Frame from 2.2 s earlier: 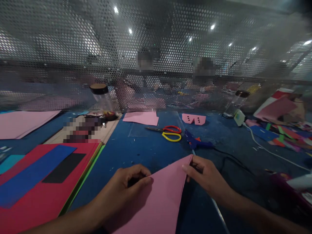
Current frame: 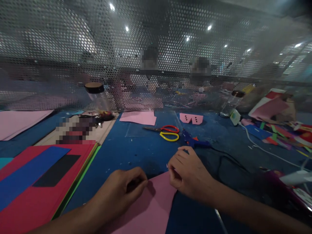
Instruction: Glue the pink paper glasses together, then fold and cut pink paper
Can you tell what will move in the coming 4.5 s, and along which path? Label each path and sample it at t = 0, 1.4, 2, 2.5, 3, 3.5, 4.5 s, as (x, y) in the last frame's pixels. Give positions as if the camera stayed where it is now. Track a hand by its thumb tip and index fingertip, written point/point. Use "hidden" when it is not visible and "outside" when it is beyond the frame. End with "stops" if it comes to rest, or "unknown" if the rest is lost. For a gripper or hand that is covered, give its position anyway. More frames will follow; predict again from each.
large folded pink paper sheet: (151, 209) (146, 200) (144, 212) (148, 203) (156, 190) (157, 186) (171, 171)
left hand: (144, 184)/(146, 189) (141, 173)/(142, 180) (142, 178)/(145, 181) (140, 174)/(141, 177) (137, 169)/(138, 173) (137, 167)/(137, 170) (133, 165)/(134, 167)
right hand: (174, 168)/(171, 171) (169, 161)/(170, 163) (165, 172)/(167, 175) (170, 165)/(172, 169) (178, 154)/(179, 158) (181, 149)/(181, 153) (190, 138)/(190, 140)

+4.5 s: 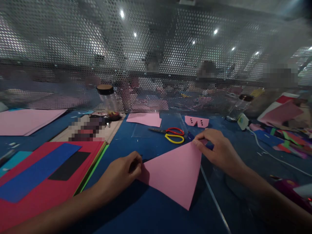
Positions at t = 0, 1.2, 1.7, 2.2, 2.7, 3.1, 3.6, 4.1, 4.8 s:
large folded pink paper sheet: (176, 172) (181, 159) (181, 156) (183, 144) (189, 152) (174, 166) (158, 160) (155, 181) (160, 176)
left hand: (140, 164)/(140, 166) (136, 157)/(136, 158) (135, 155)/(134, 156) (136, 154)/(136, 154) (152, 162)/(154, 160) (151, 165)/(156, 156) (146, 153)/(144, 161) (153, 164)/(151, 164) (155, 169)/(155, 165)
right hand: (197, 140)/(196, 143) (204, 135)/(202, 136) (205, 134)/(205, 136) (210, 131)/(209, 134) (208, 137)/(206, 142) (202, 138)/(202, 147) (196, 143)/(195, 134) outside/(160, 166) (187, 174)/(180, 161)

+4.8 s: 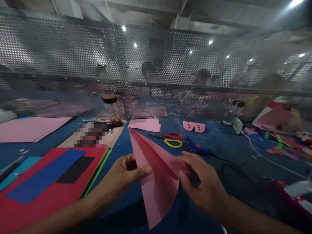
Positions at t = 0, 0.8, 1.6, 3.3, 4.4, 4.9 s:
large folded pink paper sheet: (158, 175) (156, 193) (156, 168) (138, 146) (133, 151) (134, 143)
red and yellow handled scissors: (169, 138) (169, 138) (169, 138) (181, 147) (173, 159) (183, 184)
left hand: (154, 168)/(154, 166) (149, 165)/(151, 162) (140, 151)/(151, 157) unknown
right hand: (183, 173)/(176, 162) (189, 180)/(177, 171) (171, 166)/(173, 168) (169, 149)/(173, 148) (161, 163)/(166, 163) (181, 178)/(180, 201)

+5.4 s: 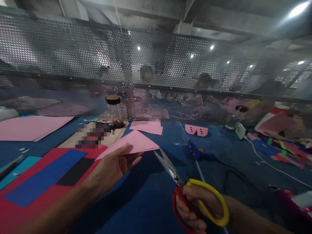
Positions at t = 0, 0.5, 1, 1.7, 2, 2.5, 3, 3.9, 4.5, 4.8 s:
large folded pink paper sheet: (134, 141) (133, 142) (134, 142) (135, 145) (131, 143) (134, 145) (135, 146) (134, 145) (135, 144) (135, 147)
left hand: (132, 146)/(135, 143) (133, 147)/(136, 144) (132, 146)/(135, 143) (135, 153)/(136, 151) (134, 153)/(132, 152) (136, 155)/(136, 152) (135, 155)/(136, 154) (135, 154)/(136, 155) (136, 154)/(137, 154) (138, 156)/(139, 155)

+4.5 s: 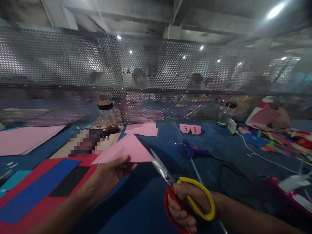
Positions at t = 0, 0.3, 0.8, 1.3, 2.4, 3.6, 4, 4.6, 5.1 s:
large folded pink paper sheet: (129, 148) (129, 151) (126, 154) (122, 152) (123, 151) (120, 148) (124, 151) (127, 159) (143, 187)
red and yellow handled scissors: (176, 187) (175, 188) (175, 189) (176, 188) (180, 187) (184, 177) (180, 166) (161, 142) (163, 142)
left hand: (130, 157)/(131, 157) (133, 159)/(134, 159) (135, 164)/(137, 166) (134, 164)/(136, 167) (132, 161)/(134, 163) (131, 158)/(130, 160) (133, 161)/(132, 164) (140, 169)/(138, 173) (144, 218)/(147, 209)
right hand: (174, 183)/(178, 208) (173, 184)/(176, 210) (175, 181)/(177, 212) (176, 180)/(180, 210) (178, 178)/(183, 205) (182, 165)/(186, 190) (169, 171)/(177, 173) (161, 142)/(162, 136) (134, 158)/(127, 150)

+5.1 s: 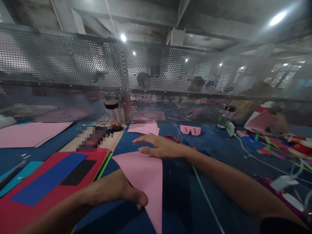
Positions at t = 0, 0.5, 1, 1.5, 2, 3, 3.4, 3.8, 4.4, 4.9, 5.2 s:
large folded pink paper sheet: (146, 177) (158, 185) (157, 188) (157, 173) (164, 148) (152, 190) (152, 196) (152, 199) (153, 201) stops
left hand: (148, 202)/(149, 195) (146, 213)/(151, 201) (141, 198)/(140, 193) (137, 165)/(142, 146) (146, 149)/(148, 145) (143, 157)/(140, 145) (144, 167)/(149, 161) (145, 171)/(150, 165) stops
right hand: (139, 152)/(132, 145) (146, 150)/(145, 150) (156, 150)/(156, 148) (170, 140)/(172, 142) (189, 135)/(189, 138) (174, 159)/(175, 159) (174, 165)/(174, 165) (162, 159)/(165, 162) (151, 153)/(157, 159) (147, 152)/(154, 158) (148, 152)/(153, 157)

